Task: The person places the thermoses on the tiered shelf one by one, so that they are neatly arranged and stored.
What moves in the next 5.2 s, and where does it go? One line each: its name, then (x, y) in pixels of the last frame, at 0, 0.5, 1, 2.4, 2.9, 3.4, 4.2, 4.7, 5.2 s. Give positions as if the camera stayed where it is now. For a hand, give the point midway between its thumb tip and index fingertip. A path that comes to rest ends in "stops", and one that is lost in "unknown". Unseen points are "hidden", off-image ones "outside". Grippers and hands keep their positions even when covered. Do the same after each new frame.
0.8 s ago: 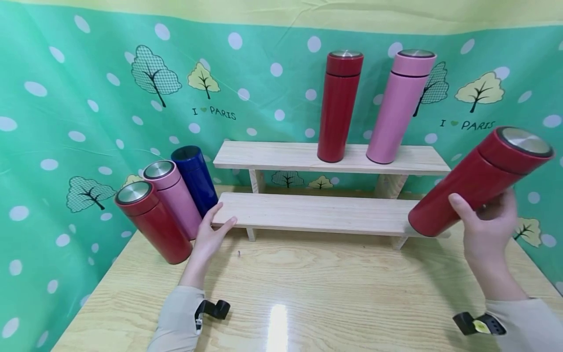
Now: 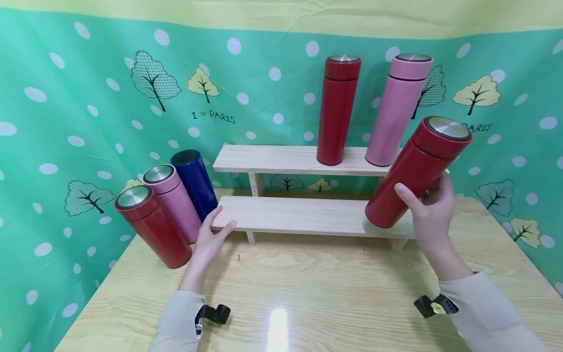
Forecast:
red thermos: (416, 173) (392, 168) (372, 164) (323, 142) (308, 128) (298, 114) (285, 105) (283, 108) (281, 108)
right hand: (411, 173) (387, 168) (367, 162) (318, 139) (304, 124) (293, 110) (281, 98) (280, 100) (278, 101)

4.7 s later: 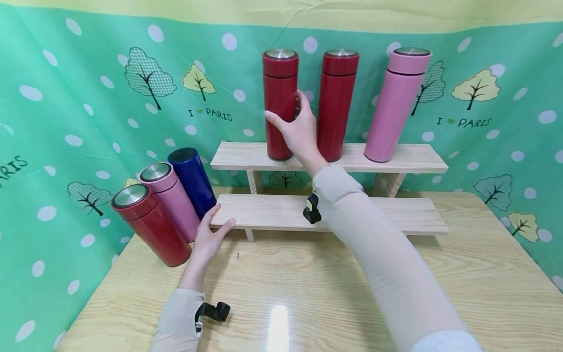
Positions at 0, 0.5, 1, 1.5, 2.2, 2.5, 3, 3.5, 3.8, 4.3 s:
right hand: (277, 97) (275, 98) (278, 99) (291, 103) (329, 147) (351, 163) (391, 183) (422, 190) (435, 192) (448, 202)

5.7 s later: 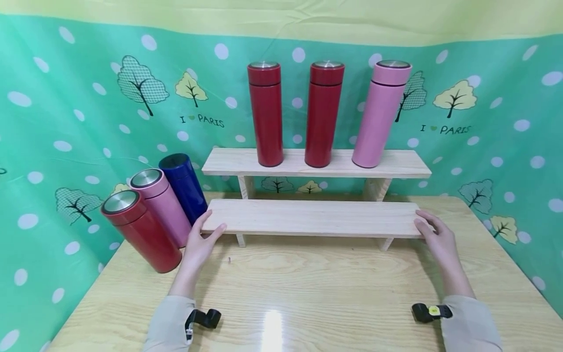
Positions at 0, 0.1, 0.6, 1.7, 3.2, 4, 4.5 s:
red thermos: (142, 232) (142, 232) (142, 232) (142, 232) (139, 236) (128, 224) (173, 207)
left hand: (211, 218) (211, 218) (207, 225) (133, 254) (140, 241) (136, 226) (179, 212)

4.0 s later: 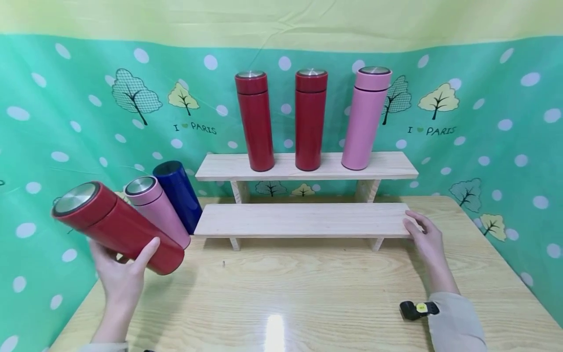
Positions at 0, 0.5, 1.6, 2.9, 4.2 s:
red thermos: (121, 229) (165, 212) (253, 193) (338, 177) (373, 183)
left hand: (130, 231) (171, 217) (257, 199) (338, 184) (372, 187)

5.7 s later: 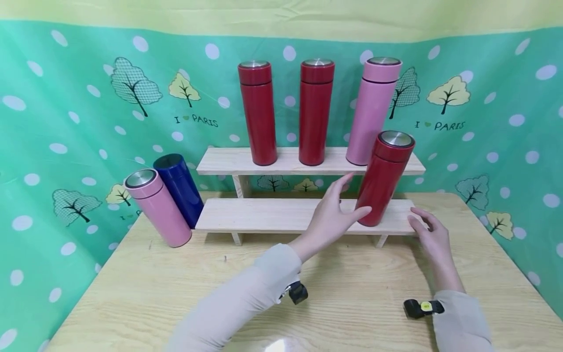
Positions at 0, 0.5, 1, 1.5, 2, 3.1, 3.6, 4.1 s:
left hand: (360, 189) (317, 206) (279, 217) (239, 227) (205, 233) (142, 227) (142, 221) (146, 213)

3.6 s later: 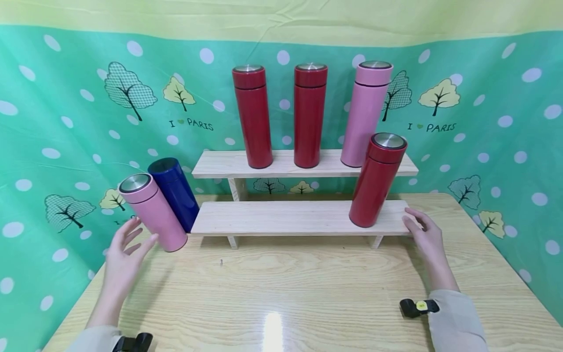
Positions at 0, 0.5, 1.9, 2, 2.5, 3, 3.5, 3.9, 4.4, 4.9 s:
pink thermos: (154, 213) (154, 213) (152, 214) (151, 215) (137, 216) (126, 216) (120, 215) (138, 208) (174, 202) (205, 196)
left hand: (137, 225) (140, 217) (149, 213) (149, 214) (140, 218) (133, 221) (128, 218) (146, 212) (179, 207) (210, 201)

